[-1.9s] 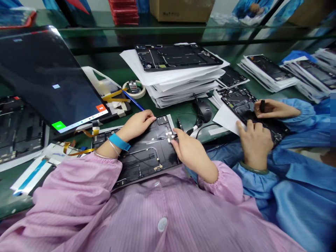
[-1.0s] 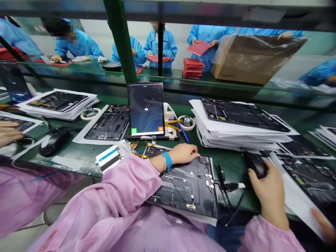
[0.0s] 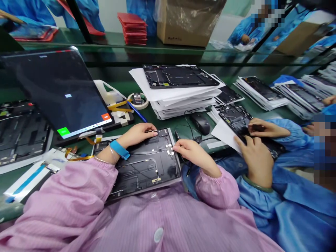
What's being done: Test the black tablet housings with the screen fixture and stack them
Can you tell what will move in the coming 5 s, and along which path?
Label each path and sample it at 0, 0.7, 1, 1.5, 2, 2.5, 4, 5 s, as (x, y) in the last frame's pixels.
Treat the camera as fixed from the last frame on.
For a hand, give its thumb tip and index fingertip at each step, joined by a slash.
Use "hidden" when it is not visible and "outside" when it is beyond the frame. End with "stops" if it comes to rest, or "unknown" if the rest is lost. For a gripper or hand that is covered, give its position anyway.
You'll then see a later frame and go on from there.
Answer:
black test cable with plug: (177, 139) (178, 137) (224, 134) (178, 147) (177, 146) (192, 145) (193, 162) (193, 162)
right hand: (171, 146)/(177, 153) (175, 142)/(180, 151) (242, 126)/(229, 131) (177, 148)/(177, 147) (177, 147)/(174, 145) (172, 151)/(175, 140) (197, 127)/(207, 119) (202, 166)/(194, 155)

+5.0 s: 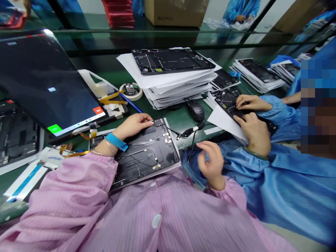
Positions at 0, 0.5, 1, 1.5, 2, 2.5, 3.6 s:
black tablet housing with white paper sheet: (142, 153) (140, 153) (142, 152) (149, 150) (147, 148) (144, 149) (144, 149)
black test cable with plug: (192, 148) (176, 133) (174, 132) (170, 130) stops
left hand: (155, 123)/(152, 124) (155, 123)/(152, 124) (155, 123)/(152, 124) (155, 121)/(153, 120) (151, 118)/(150, 114) (56, 126)/(45, 126) (29, 109)/(16, 89)
right hand: (200, 150)/(192, 141) (178, 135)/(173, 131) (175, 134)/(171, 133) (174, 136)/(170, 133) stops

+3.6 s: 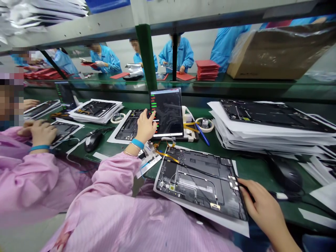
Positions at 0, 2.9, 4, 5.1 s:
left hand: (154, 122)/(155, 112) (174, 113)/(175, 112) (218, 155)/(214, 157) (217, 157)/(212, 159)
right hand: (241, 188)/(236, 182) (242, 189)/(236, 182) (244, 185)/(235, 183) (245, 187)/(244, 191)

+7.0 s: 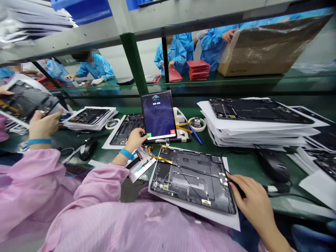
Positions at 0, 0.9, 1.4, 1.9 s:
black tablet housing with white paper sheet: (193, 178) (193, 178) (186, 183) (194, 177)
black test cable with plug: (235, 185) (230, 178) (236, 181) hidden
orange flex ribbon cable: (162, 159) (162, 159) (162, 159) (170, 163)
left hand: (149, 136)/(145, 134) (199, 154)/(198, 152) (203, 151)/(201, 151) (172, 158)/(171, 159)
right hand: (232, 184)/(228, 177) (233, 184)/(227, 180) (232, 187)/(236, 197) (199, 138)/(189, 129)

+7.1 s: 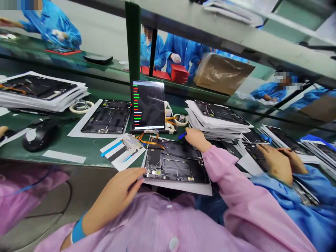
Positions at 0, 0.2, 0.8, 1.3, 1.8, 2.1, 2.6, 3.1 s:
black tablet housing with white paper sheet: (176, 161) (174, 163) (178, 162) (177, 163) (175, 165) (178, 170) (168, 126) (120, 122)
orange flex ribbon cable: (153, 143) (153, 143) (154, 156) (135, 158) stops
left hand: (141, 183)/(146, 174) (140, 176)/(145, 168) (150, 156)/(155, 150) (145, 169)/(136, 180) (150, 176)/(152, 184) (159, 196)/(154, 205) (150, 184)/(162, 150) (98, 144)/(109, 142)

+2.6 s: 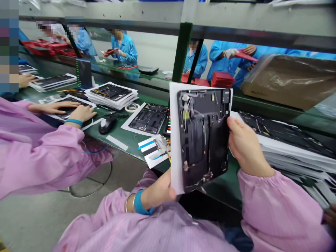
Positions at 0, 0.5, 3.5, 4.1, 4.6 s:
black tablet housing with white paper sheet: (203, 137) (159, 124) (148, 116) (145, 116) (160, 118)
left hand: (180, 190)/(192, 160) (141, 139)/(148, 140) (153, 123)/(149, 123) (165, 121)/(169, 120) (187, 138)/(191, 131)
right hand: (226, 117)/(222, 123) (187, 111)/(185, 115) unknown

